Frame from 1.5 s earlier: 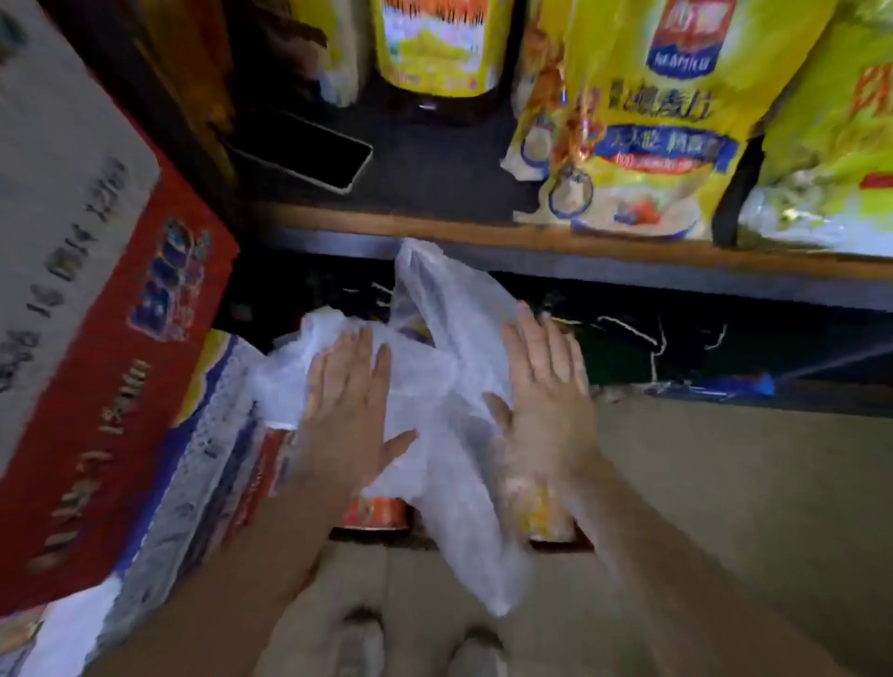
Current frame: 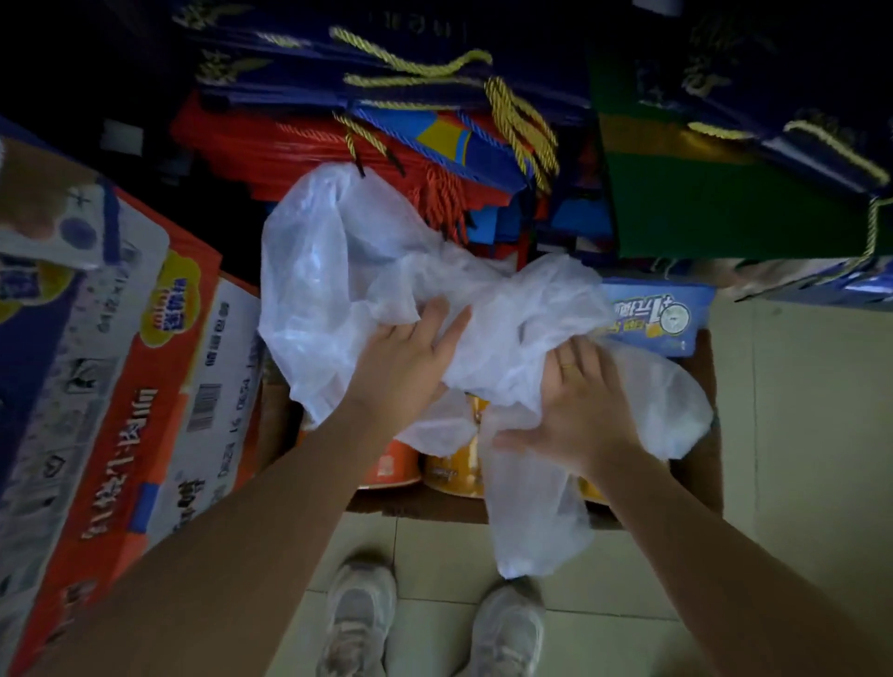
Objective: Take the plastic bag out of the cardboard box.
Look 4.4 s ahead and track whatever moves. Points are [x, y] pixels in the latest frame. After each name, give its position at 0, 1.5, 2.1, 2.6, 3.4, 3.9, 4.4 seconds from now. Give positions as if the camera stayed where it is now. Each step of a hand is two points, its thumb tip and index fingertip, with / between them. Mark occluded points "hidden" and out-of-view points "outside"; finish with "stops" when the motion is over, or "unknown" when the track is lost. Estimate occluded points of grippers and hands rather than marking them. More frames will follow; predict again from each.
crumpled white plastic bags: [360, 307] [349, 332] [441, 483] hidden hidden hidden hidden
translucent white plastic bag: [565, 398] [551, 402] [782, 651] hidden hidden hidden hidden
left hand: [415, 418]/[438, 325] [371, 342]/[347, 268] [416, 457]/[432, 380] unknown
right hand: [505, 459]/[550, 365] [530, 393]/[572, 362] [773, 581]/[762, 579] unknown

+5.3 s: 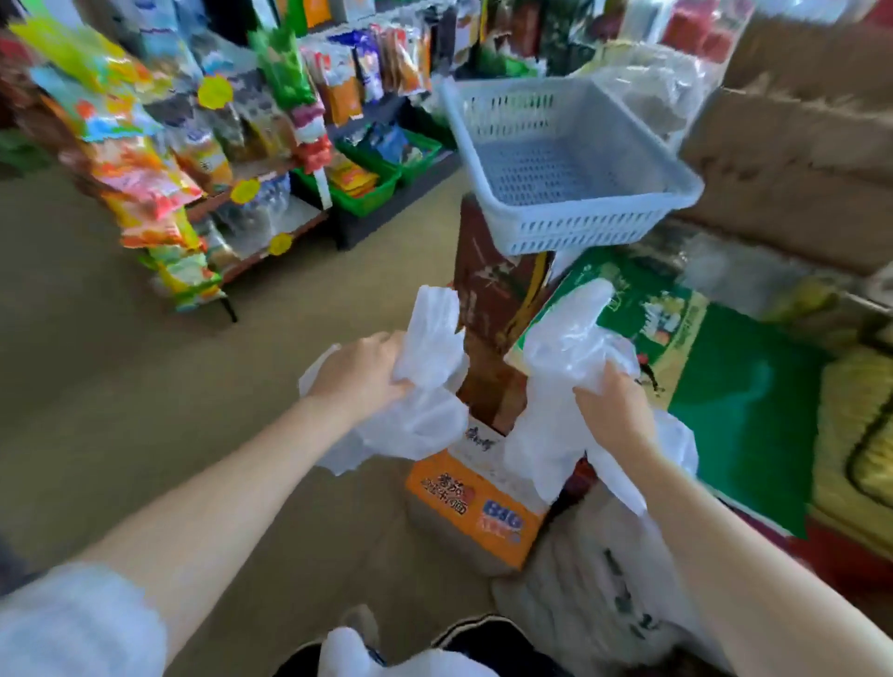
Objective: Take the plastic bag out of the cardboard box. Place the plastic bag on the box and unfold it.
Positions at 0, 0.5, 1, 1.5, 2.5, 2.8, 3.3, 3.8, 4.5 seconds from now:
crumpled white plastic bags: [409, 391] [683, 255] [636, 271] [671, 280] stops
translucent white plastic bag: [575, 394] [752, 336] [720, 342] [745, 341] [561, 369] [524, 353] [447, 382] [411, 388] [428, 355]
left hand: [406, 373]/[404, 352] [675, 244]/[679, 214] [663, 316]/[686, 277] [665, 326]/[699, 305] [542, 309]/[531, 328] [473, 286]/[462, 304] [463, 355]/[494, 328] [416, 348]/[439, 346] [408, 298]/[402, 305]
right hand: [580, 388]/[600, 363] [745, 326]/[750, 326] [688, 338]/[696, 331] [749, 326]/[753, 332] [616, 367]/[585, 362] [587, 357]/[585, 361] [497, 335]/[484, 338] [487, 344]/[483, 347] [469, 382]/[478, 390]

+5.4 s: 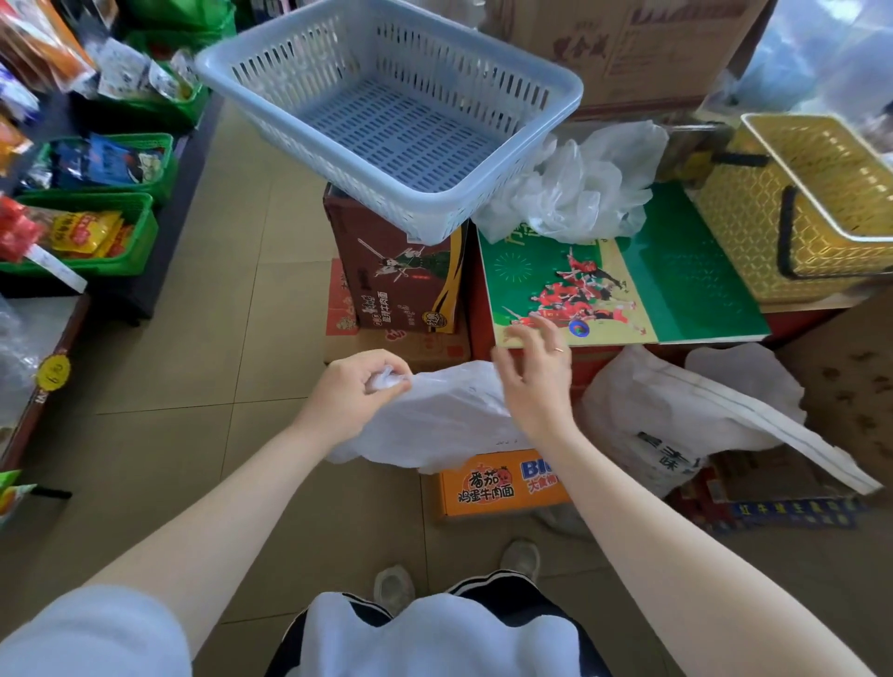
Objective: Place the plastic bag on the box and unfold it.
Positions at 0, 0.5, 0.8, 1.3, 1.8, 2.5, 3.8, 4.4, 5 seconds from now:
translucent white plastic bag: [435, 416] [444, 431] [432, 433] [464, 431] [423, 413] [421, 387] [441, 421] [529, 433] [515, 408]
left hand: [408, 383]/[410, 382] [402, 368]/[395, 376] [358, 333]/[364, 337] [446, 374]/[433, 372] [382, 369]/[380, 375] [412, 344]/[414, 355] [429, 347]/[426, 334] [451, 382]/[445, 395] [542, 348]/[532, 353]
right hand: [497, 345]/[505, 327] [459, 385]/[465, 385] [485, 399]/[484, 406] [493, 394]/[486, 392] [560, 364]/[539, 361] [449, 367]/[455, 359] [468, 393]/[490, 401] [606, 385]/[607, 383] [600, 360]/[586, 348]

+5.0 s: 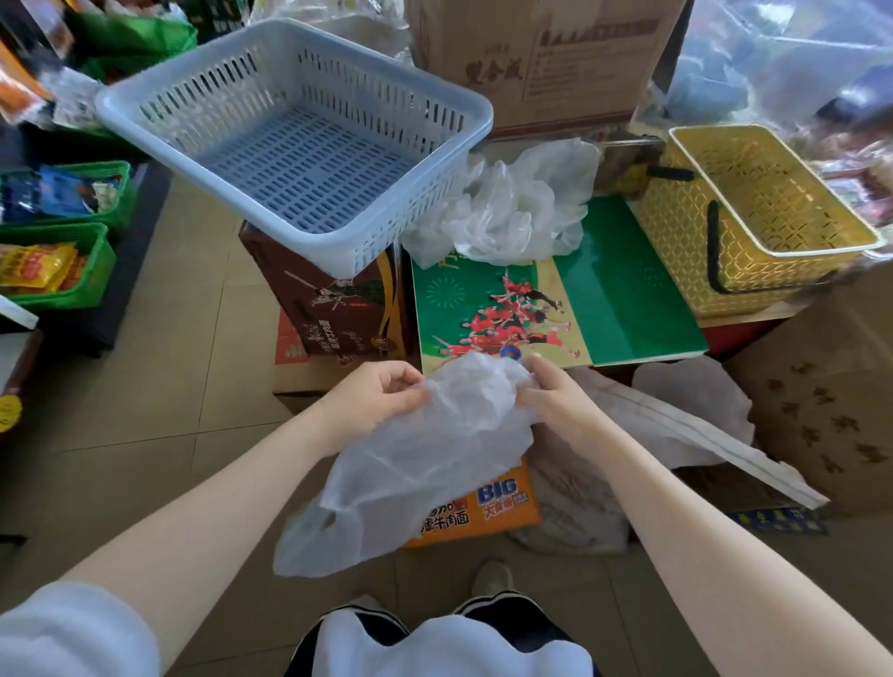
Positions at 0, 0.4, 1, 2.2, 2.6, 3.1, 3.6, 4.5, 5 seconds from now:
translucent white plastic bag: [419, 454] [463, 437] [554, 414] [581, 415] [572, 400] [586, 401] [562, 408] [468, 416] [477, 437]
left hand: [440, 391]/[435, 394] [482, 368]/[475, 367] [535, 363]/[522, 351] [492, 368]/[480, 393] [554, 334]/[521, 360] [463, 377]/[468, 376] [471, 410]/[451, 411] [433, 336]/[421, 321] [394, 310]/[372, 287]
right hand: [507, 397]/[501, 382] [530, 344]/[523, 343] [556, 340]/[572, 333] [655, 322]/[651, 340] [543, 375]/[547, 358] [555, 365]/[561, 349] [562, 375]/[552, 356] [492, 394]/[498, 393] [487, 402]/[485, 415]

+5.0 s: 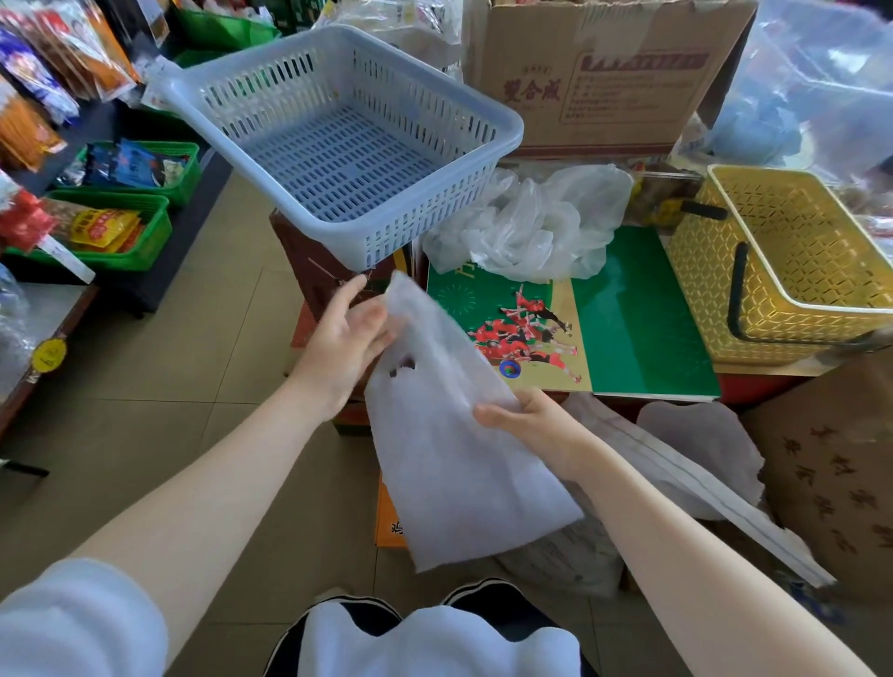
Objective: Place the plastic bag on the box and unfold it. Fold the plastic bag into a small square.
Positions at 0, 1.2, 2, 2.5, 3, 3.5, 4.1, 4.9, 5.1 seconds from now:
translucent white plastic bag: [449, 440] [352, 392] [511, 292] [511, 304] [507, 312] [524, 318] [524, 324] [514, 327] [514, 332]
left hand: [386, 302]/[373, 279] [358, 360]/[375, 341] [460, 342]/[482, 338] [517, 333]/[517, 337] [531, 350]/[528, 339] [495, 381]/[501, 352] [469, 385]/[484, 345] [452, 285]/[439, 303] [460, 290]/[461, 305]
right hand: [465, 406]/[464, 420] [433, 346]/[441, 347] [552, 376]/[552, 347] [574, 341]/[577, 347] [623, 371]/[619, 355] [652, 395]/[650, 369] [566, 405]/[565, 373] [527, 337]/[533, 330] [512, 294]/[505, 291]

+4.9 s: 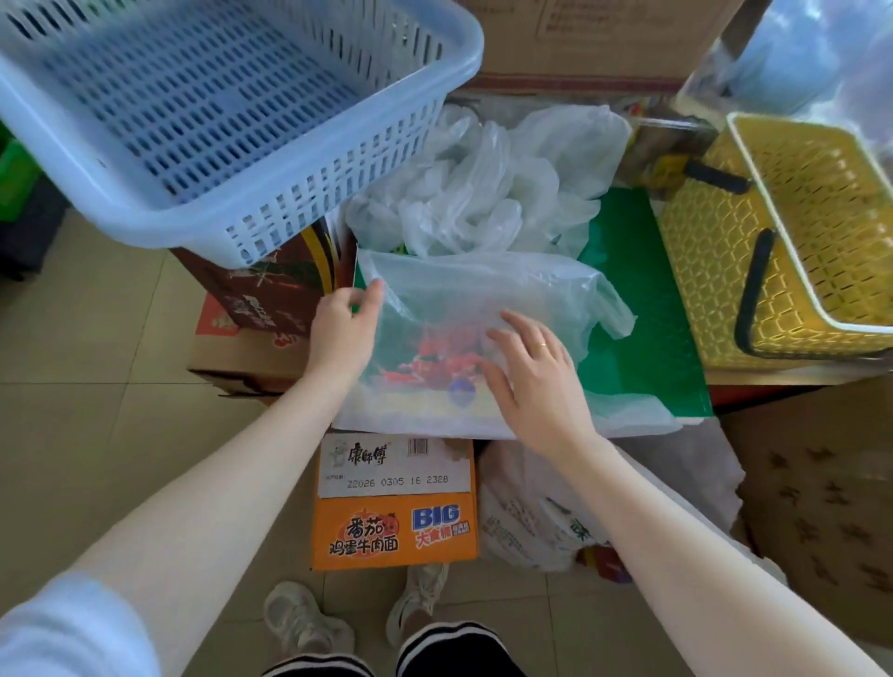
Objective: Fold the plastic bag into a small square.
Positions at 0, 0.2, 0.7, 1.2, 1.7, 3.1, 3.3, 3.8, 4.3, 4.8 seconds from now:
translucent white plastic bag: [467, 342] [467, 349] [428, 387] [420, 364] [444, 363] [444, 365] [442, 356] [479, 370] [476, 380] [482, 370]
left hand: [382, 283]/[368, 302] [394, 288]/[397, 307] [360, 362]/[355, 356] [313, 345]/[300, 358] [410, 277]/[409, 294] [462, 288]/[443, 287] [458, 272]/[429, 283] [456, 240]/[449, 222] [479, 352]/[470, 293] [448, 325]/[425, 270]
right hand: [484, 363]/[492, 345] [464, 303]/[456, 292] [354, 308]/[360, 285] [436, 228]/[434, 236] [412, 270]/[438, 282] [545, 334]/[547, 317] [571, 325]/[586, 333] [630, 248]/[644, 258] [482, 312]/[485, 277] [595, 330]/[634, 301]

